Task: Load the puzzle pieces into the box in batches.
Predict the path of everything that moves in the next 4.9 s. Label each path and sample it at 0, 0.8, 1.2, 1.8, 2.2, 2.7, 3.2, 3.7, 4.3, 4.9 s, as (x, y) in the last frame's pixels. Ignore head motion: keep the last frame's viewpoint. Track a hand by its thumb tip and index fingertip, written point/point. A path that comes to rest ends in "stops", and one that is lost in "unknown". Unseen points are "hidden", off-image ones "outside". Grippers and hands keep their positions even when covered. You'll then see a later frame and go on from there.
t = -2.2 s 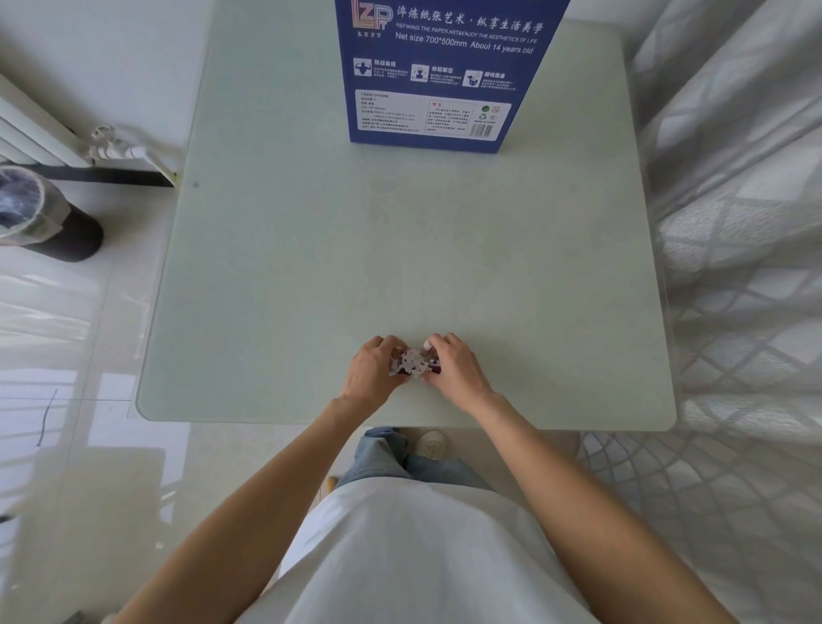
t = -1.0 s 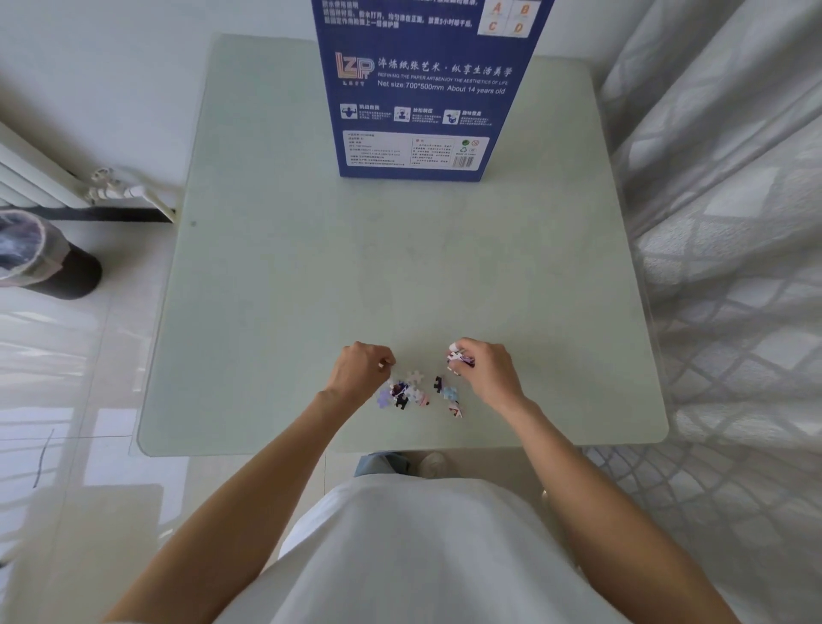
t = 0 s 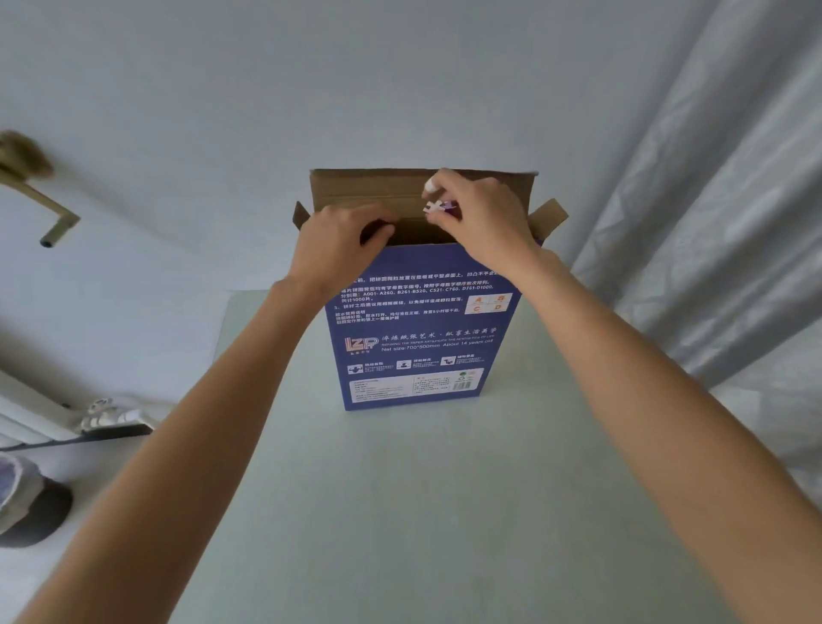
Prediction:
left hand: (384, 222)/(393, 216) (431, 567)/(432, 531) outside outside outside outside outside outside outside outside
right hand: (427, 211)/(429, 192) (498, 582)/(483, 562) outside outside outside outside outside outside outside outside

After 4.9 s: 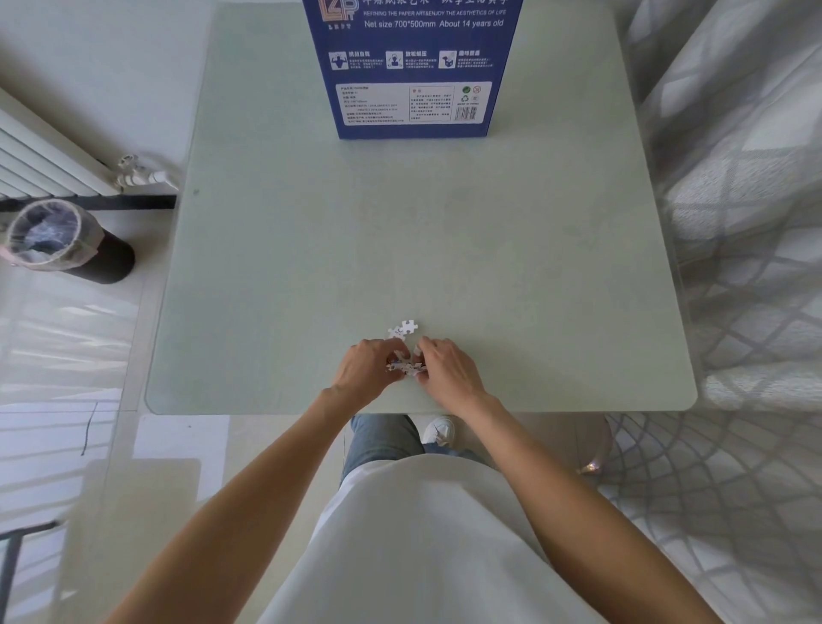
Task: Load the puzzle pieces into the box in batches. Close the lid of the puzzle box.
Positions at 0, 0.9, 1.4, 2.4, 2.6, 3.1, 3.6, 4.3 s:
bunch of black and white puzzle pieces: (398, 365) (399, 371) (399, 372) (399, 368) (397, 365) (363, 357) outside hidden
bunch of mixed-color puzzle pieces: (417, 368) (428, 353) (414, 327) (421, 332) (405, 325) (417, 318) outside outside
left hand: (403, 370)/(403, 356) (401, 376)/(396, 358) (402, 376)/(394, 363) (410, 371)/(398, 357) (409, 374)/(400, 364) (384, 363)/(375, 362) outside outside
right hand: (415, 366)/(418, 345) (423, 356)/(426, 339) (408, 336)/(411, 310) (412, 345)/(420, 330) (402, 333)/(398, 307) (409, 328)/(418, 316) outside outside

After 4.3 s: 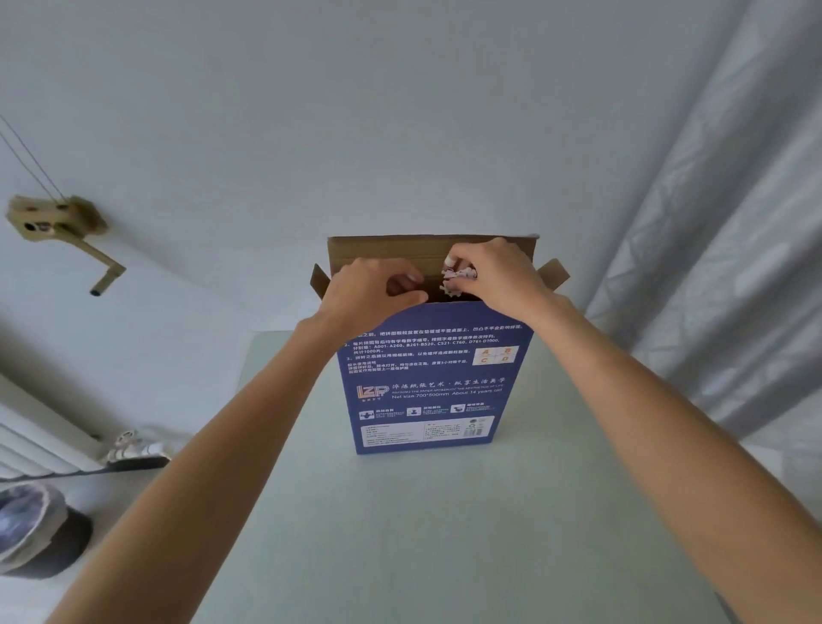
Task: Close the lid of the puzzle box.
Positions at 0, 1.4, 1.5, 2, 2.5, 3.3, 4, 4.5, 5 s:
blue jigsaw puzzle box: (429, 360) (425, 356) (426, 358) (427, 355) (426, 358) (426, 355) (425, 360) (425, 354) (428, 407)
left hand: (426, 293)/(422, 282) (349, 291)/(318, 234) (351, 295)/(332, 230) (350, 287)/(356, 275) (351, 304)/(352, 293) (364, 320)/(352, 309) (395, 316)/(396, 299) (379, 338)/(351, 319) (394, 494)/(358, 439)
right hand: (444, 281)/(448, 269) (520, 283)/(536, 222) (518, 287)/(533, 213) (525, 285)/(520, 263) (530, 292)/(529, 280) (537, 304)/(536, 300) (516, 298)/(510, 303) (532, 327)/(541, 310) (533, 507)/(540, 461)

